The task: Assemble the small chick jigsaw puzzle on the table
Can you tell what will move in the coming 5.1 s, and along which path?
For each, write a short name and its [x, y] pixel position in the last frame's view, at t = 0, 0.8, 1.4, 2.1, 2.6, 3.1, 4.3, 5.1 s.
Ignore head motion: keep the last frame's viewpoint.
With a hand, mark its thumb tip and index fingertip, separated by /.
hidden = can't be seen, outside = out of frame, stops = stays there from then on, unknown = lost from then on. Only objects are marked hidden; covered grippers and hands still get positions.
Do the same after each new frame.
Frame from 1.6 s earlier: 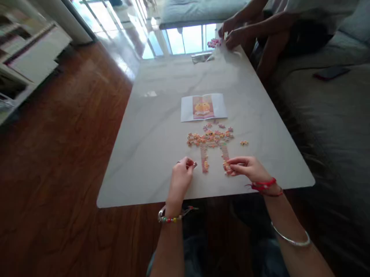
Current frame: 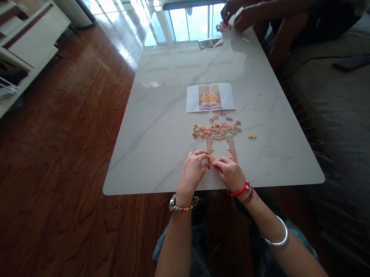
purple corner puzzle piece: hidden hidden hidden hidden [196, 159] [203, 160] [235, 145] [236, 169]
left hand: [209, 164]/[213, 161] [206, 162]/[211, 161] [211, 132]/[209, 124] [211, 154]/[212, 152] [195, 159]/[193, 159] [200, 160]/[201, 161] [213, 148]/[212, 147] [225, 161]/[229, 159]
right hand: [214, 166]/[211, 168] [218, 164]/[213, 163] [252, 130]/[245, 128] [239, 148]/[234, 147] [249, 144]/[248, 137] [247, 150]/[244, 142] [235, 149]/[231, 148] [239, 173]/[236, 173]

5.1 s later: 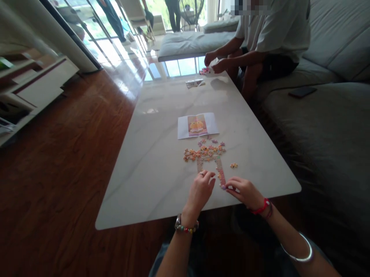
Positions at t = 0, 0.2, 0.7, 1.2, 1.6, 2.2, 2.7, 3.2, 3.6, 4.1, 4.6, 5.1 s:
purple edge puzzle piece: hidden hidden hidden hidden hidden hidden hidden hidden [201, 143] [202, 141] [206, 146] [210, 152]
left hand: [214, 181]/[217, 179] [218, 191]/[221, 189] [204, 178]/[207, 178] [204, 176]/[207, 177] [188, 141]/[189, 142] [199, 145]/[199, 142] [200, 143]/[199, 141] [204, 141]/[202, 138] [194, 147]/[195, 144] [199, 143]/[198, 142] [195, 142]/[195, 142] [207, 156]/[208, 153]
right hand: [227, 191]/[225, 191] [228, 197]/[228, 198] [224, 196]/[225, 198] [227, 196]/[227, 199] [220, 138]/[219, 138] [214, 142]/[214, 142] [208, 140]/[208, 139] [205, 140]/[202, 139] [216, 139]/[211, 138] [202, 142]/[200, 142] [197, 146]/[196, 146] [211, 152]/[211, 153]

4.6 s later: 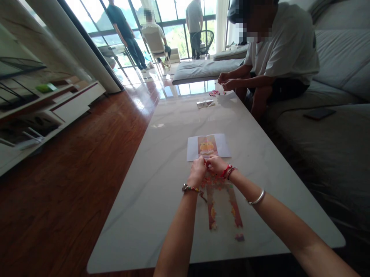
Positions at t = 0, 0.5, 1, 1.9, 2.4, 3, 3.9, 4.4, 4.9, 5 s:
purple edge puzzle piece: [218, 171] [224, 180] [240, 214] [228, 216] [215, 235] [213, 238] stops
left hand: [205, 165]/[206, 164] [220, 185]/[221, 181] [237, 230]/[236, 217] [218, 218]/[214, 216] [207, 220]/[208, 220] [206, 214]/[207, 216] [208, 164]/[209, 161] [207, 161]/[207, 160] [204, 165]/[206, 162] [203, 166]/[206, 163]
right hand: [208, 169]/[207, 169] [225, 181]/[224, 181] [244, 213]/[245, 214] [231, 214]/[230, 214] [217, 232]/[215, 234] [216, 239]/[214, 242] [229, 167]/[228, 166] [233, 166]/[230, 163] [237, 163]/[233, 162] [232, 163]/[229, 162]

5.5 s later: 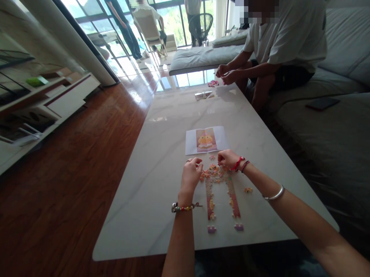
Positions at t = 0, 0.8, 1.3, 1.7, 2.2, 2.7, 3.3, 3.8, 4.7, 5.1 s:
pink edge puzzle piece: [220, 162] [237, 213] [238, 212] [235, 214] [212, 223] [211, 222] [213, 223] [240, 219] stops
left hand: [201, 165]/[203, 162] [222, 206]/[225, 204] [236, 214]/[235, 211] [232, 217]/[231, 213] [209, 224]/[207, 219] [210, 225]/[207, 221] [210, 222]/[208, 220] [240, 228]/[239, 214] [238, 220]/[235, 203] [237, 217]/[235, 201]
right hand: [220, 164]/[219, 163] [238, 214]/[238, 215] [241, 214]/[241, 213] [241, 226]/[237, 215] [214, 225]/[213, 224] [213, 225]/[213, 225] [215, 229]/[217, 229] [244, 222]/[244, 221] [242, 220]/[243, 224] [245, 231]/[241, 225]

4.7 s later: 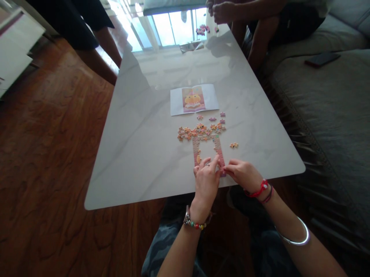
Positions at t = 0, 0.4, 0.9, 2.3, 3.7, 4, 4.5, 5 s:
purple edge puzzle piece: [199, 179] [199, 179] [199, 179] [199, 179] [199, 179] [198, 182] [234, 152] [234, 152]
left hand: [221, 170]/[219, 156] [220, 168]/[219, 155] [220, 167]/[220, 153] [221, 168]/[223, 159] [189, 170]/[188, 164] [191, 173]/[191, 170] [186, 154]/[187, 151] [180, 136]/[180, 131]
right hand: [224, 170]/[225, 173] [226, 178]/[223, 174] [230, 185]/[222, 181] [229, 179]/[223, 175] [206, 187]/[203, 180] [197, 182]/[199, 183] [236, 147]/[234, 145] [216, 122]/[214, 121]

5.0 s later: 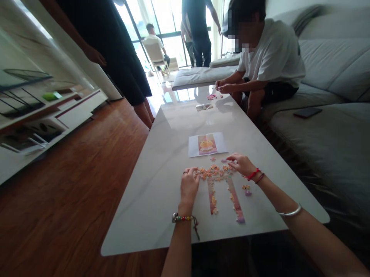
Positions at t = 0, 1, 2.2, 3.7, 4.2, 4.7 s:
lilac puzzle piece: [224, 161] [222, 158] [213, 160] [235, 218] stops
left hand: [198, 175]/[198, 171] [222, 163]/[223, 161] [216, 161]/[215, 159] [232, 219]/[236, 220] [228, 211]/[231, 195] [203, 193]/[204, 188]
right hand: [228, 163]/[226, 162] [222, 162]/[221, 160] [233, 156]/[230, 152] [238, 221]/[236, 222] [242, 212]/[236, 209] [231, 205]/[229, 206]

